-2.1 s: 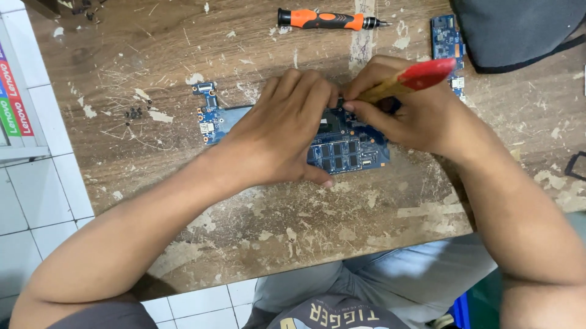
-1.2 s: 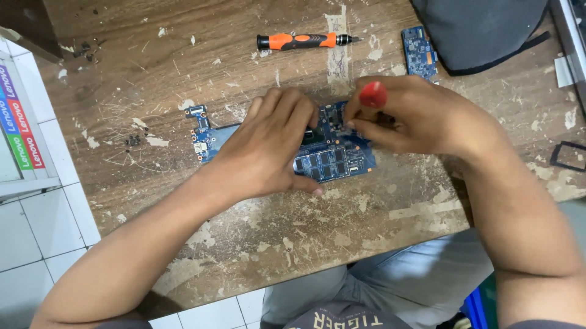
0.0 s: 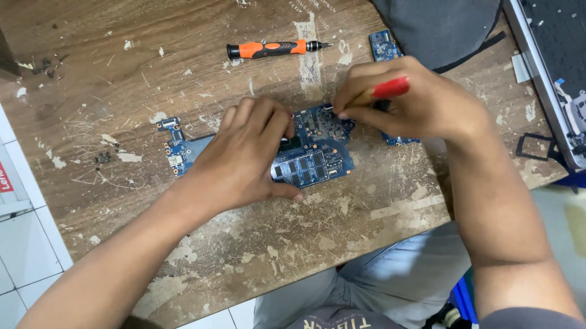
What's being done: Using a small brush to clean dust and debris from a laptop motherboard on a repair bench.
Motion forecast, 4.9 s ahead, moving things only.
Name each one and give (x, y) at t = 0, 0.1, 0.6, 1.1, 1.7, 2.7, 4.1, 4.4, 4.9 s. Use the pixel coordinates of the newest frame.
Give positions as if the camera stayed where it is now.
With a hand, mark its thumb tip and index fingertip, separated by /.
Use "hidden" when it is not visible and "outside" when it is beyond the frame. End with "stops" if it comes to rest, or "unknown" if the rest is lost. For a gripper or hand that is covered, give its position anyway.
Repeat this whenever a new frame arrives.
small wooden brush with red-tipped handle: (369, 96) (374, 105) (354, 121) (348, 124) (367, 101) (354, 104) (356, 107) (359, 110) (346, 121)
right hand: (343, 121)/(337, 120) (342, 136)/(338, 137) (329, 142)/(322, 139) (319, 149)/(311, 143) (315, 124)/(314, 124) (309, 122)/(324, 121) (312, 126)/(338, 125) (307, 131)/(328, 129) (310, 154)/(318, 145)

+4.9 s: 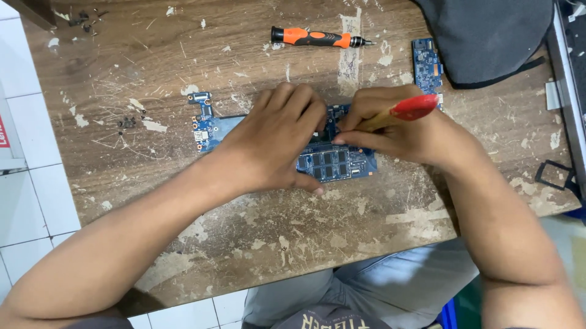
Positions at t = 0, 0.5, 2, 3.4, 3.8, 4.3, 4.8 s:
small wooden brush with red-tipped handle: (383, 120) (397, 114) (418, 112) (406, 115) (394, 121) (407, 123) (400, 130)
right hand: (340, 148)/(350, 140) (361, 142)/(363, 134) (371, 136)/(365, 130) (372, 150)/(369, 147) (368, 157)/(367, 152) (376, 156)/(372, 150) (371, 152)/(364, 152)

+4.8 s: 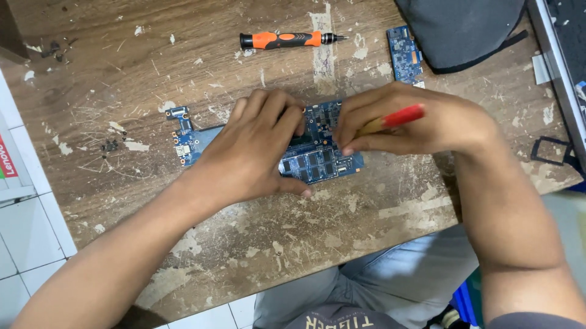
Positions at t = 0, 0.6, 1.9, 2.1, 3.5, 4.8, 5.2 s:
small wooden brush with red-tipped handle: (377, 125) (381, 92) (379, 94) (400, 85) (366, 93) (363, 93) (355, 91)
right hand: (351, 150)/(344, 151) (342, 114)/(342, 111) (317, 114)/(339, 107) (319, 98)/(345, 87) (324, 119)/(325, 105) (317, 114)/(318, 104) (324, 101)/(328, 94)

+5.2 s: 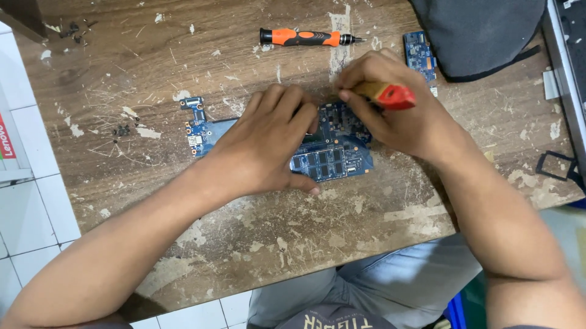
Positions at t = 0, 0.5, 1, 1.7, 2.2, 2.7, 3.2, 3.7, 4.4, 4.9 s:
small wooden brush with red-tipped handle: (374, 91) (394, 87) (395, 83) (394, 82) (366, 99) (367, 100) (379, 97) (383, 88) (411, 85) (417, 78)
right hand: (341, 99)/(346, 93) (339, 103)/(344, 99) (340, 105)/(342, 101) (342, 104)/(344, 100) (333, 118)/(329, 111) (336, 112)/(335, 106) (347, 112)/(347, 109) (355, 96)/(359, 97) (362, 108)/(362, 109) (360, 98)/(369, 95)

